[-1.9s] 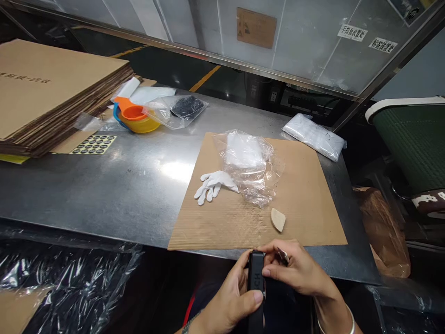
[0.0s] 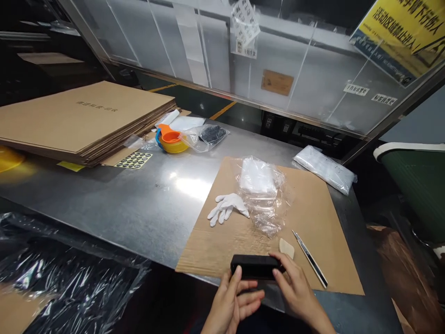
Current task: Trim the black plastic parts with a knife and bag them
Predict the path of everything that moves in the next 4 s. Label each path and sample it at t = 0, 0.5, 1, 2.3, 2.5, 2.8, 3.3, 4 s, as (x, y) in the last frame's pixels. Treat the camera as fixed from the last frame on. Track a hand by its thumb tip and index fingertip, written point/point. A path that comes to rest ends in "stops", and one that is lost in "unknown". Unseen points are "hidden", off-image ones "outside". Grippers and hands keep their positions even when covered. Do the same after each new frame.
black plastic part: (257, 267) (255, 251) (255, 251) (255, 251) (255, 251) (255, 250) (244, 278) (235, 262)
small clear plastic bag: hidden (264, 206) (267, 214) (257, 238) (255, 235) (222, 232) (222, 238) (228, 253)
right hand: (274, 272)/(267, 256) (265, 206)/(266, 205) (268, 198)/(267, 197) (264, 241)/(265, 248) (255, 249)/(253, 255) (258, 257)/(260, 263) (251, 278)/(255, 296) (248, 259)/(247, 258)

